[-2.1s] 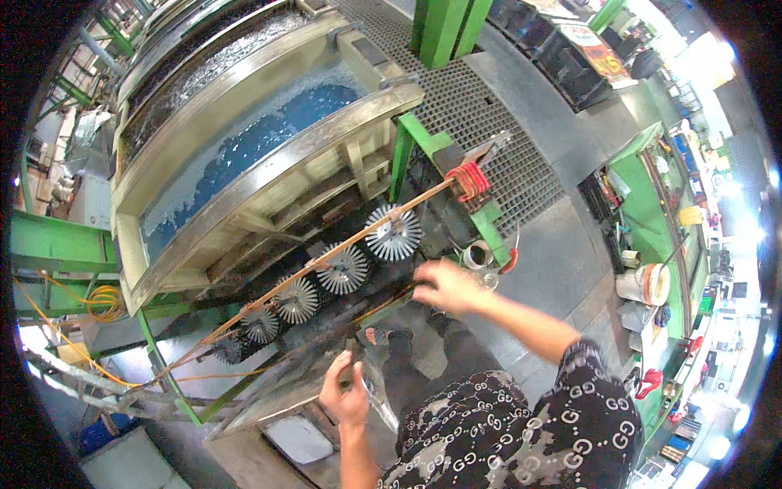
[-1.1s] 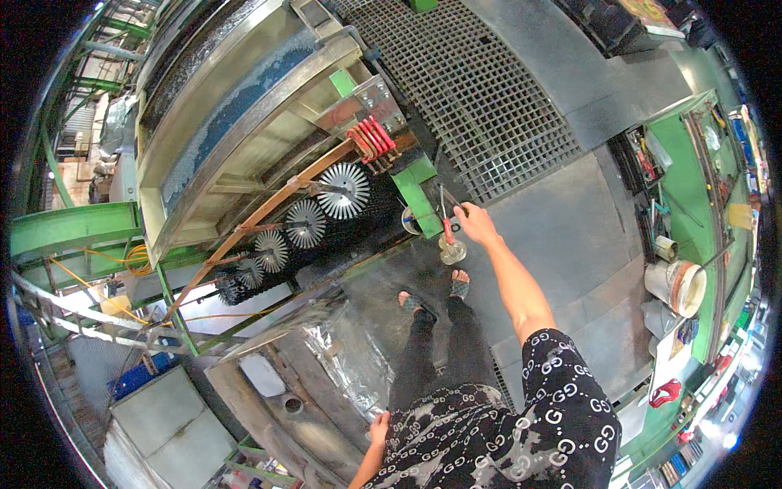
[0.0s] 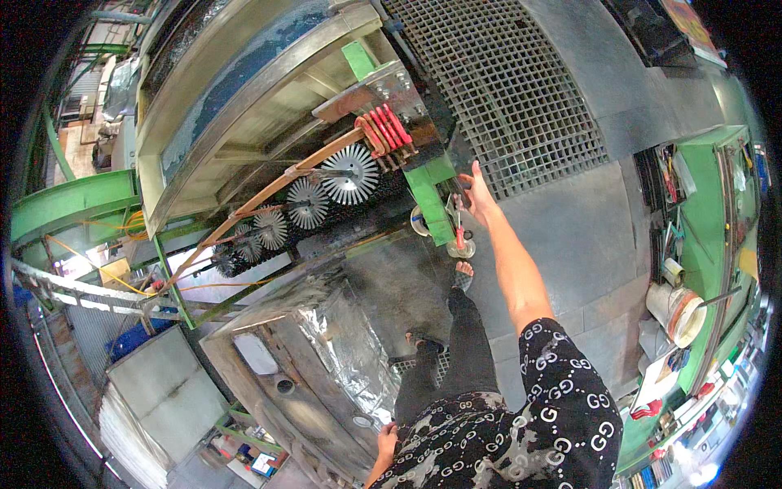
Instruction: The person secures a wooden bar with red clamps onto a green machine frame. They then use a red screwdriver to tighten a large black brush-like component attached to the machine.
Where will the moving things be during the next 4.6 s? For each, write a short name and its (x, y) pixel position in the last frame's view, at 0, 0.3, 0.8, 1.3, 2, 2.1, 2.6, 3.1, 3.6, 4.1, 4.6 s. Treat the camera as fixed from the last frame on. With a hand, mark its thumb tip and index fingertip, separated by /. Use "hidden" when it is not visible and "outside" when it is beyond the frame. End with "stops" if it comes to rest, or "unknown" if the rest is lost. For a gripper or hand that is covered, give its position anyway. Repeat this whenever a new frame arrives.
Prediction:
black cylindrical brush-like rack with hook handle: (352, 176) (352, 176) (352, 176) (352, 176) (352, 176) (352, 176) (352, 176) (352, 176) (350, 175) (354, 176) (362, 204)
left hand: (395, 425)/(394, 423) (390, 418)/(389, 414) (384, 329)/(394, 308) (323, 382)/(334, 350) (392, 367)/(388, 350) (393, 375)/(394, 365) (383, 325)/(370, 318) (355, 234)/(348, 226) (361, 169)/(352, 168) (362, 165)/(362, 178) (366, 196)/(364, 211)
right hand: (477, 162)/(459, 177) (495, 156)/(481, 167) (435, 305)/(406, 282) (314, 438)/(307, 389) (436, 369)/(444, 333) (481, 346)/(491, 326) (488, 282)/(491, 276) (365, 63)/(379, 48) (379, 38)/(393, 48) (380, 48)/(391, 54) (349, 64)/(367, 63)

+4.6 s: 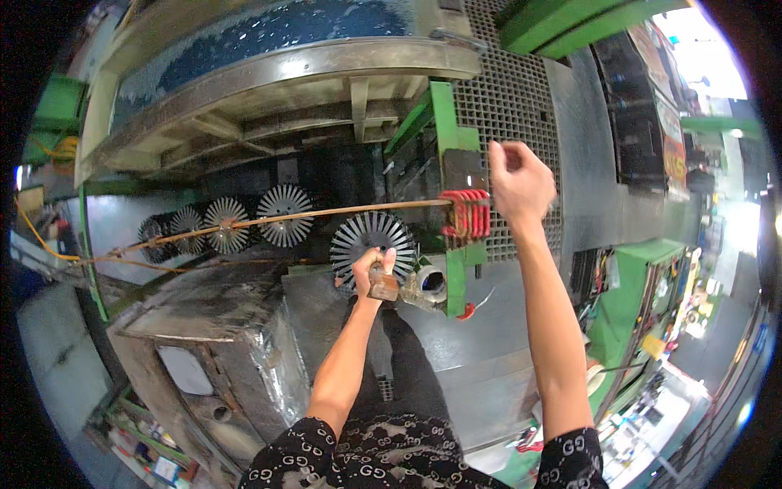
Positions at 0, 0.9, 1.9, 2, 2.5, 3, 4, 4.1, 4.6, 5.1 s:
black cylindrical brush-like rack with hook handle: (373, 251) (381, 393) (346, 429) (341, 430) (336, 487) outside outside outside outside outside
red air blow gun with metal nozzle: (467, 312) (467, 312) (461, 311) (461, 309) (483, 307) (423, 379) (375, 334) (378, 336) (356, 364) (313, 455)
left hand: (390, 250)/(381, 263) (319, 434)/(326, 423) outside outside outside outside outside outside outside outside
right hand: (494, 145)/(500, 149) (471, 383)/(471, 378) (443, 317)/(461, 298) (442, 310)/(459, 292) (467, 301)/(469, 286) (426, 364)/(417, 353) (386, 324)/(376, 317) (385, 324)/(376, 317) (368, 345)/(358, 340) (325, 431)/(310, 424)

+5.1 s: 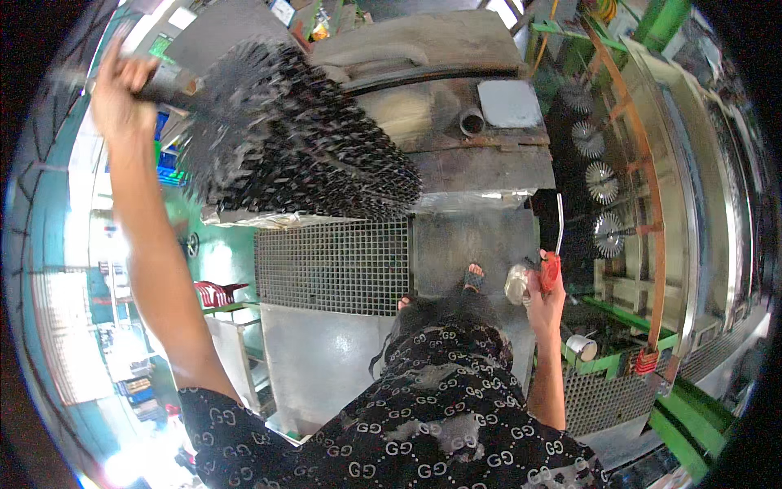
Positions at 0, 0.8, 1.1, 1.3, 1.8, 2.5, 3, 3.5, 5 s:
black cylindrical brush-like rack with hook handle: (287, 141) (293, 143) (293, 150) (277, 161) (273, 164) (253, 189) (262, 191) (249, 195) (214, 201)
red air blow gun with metal nozzle: (550, 268) (438, 136) (461, 126) (457, 107) (412, 90) (356, 147) (361, 163) (377, 150) (311, 298)
left hand: (120, 42)/(122, 63) outside outside outside outside/(170, 13) (143, 10)/(166, 36) (142, 15)/(147, 46) (137, 19)/(130, 65) (117, 54)/(118, 87)
right hand: (531, 275)/(539, 257) (454, 240)/(494, 146) (475, 203)/(497, 101) (489, 184)/(503, 93) (461, 155)/(453, 68) (392, 216)/(388, 111) (411, 238)/(409, 127) (421, 218)/(423, 122) (320, 374)/(352, 290)

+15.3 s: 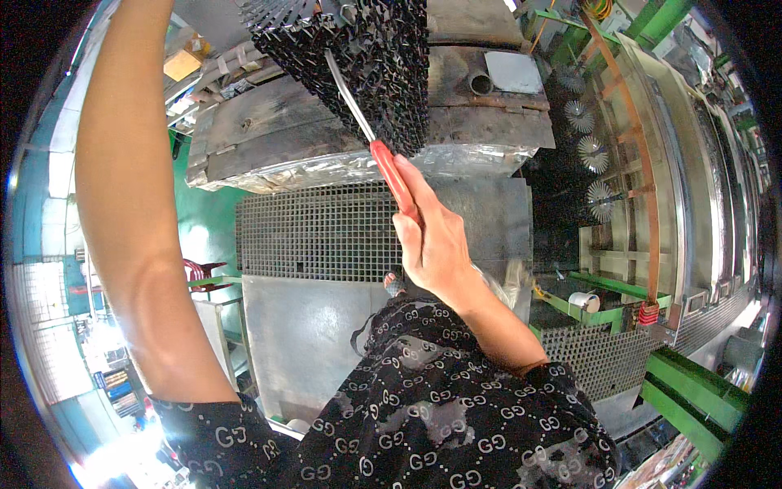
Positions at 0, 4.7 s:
red air blow gun with metal nozzle: (392, 175) (400, 158)

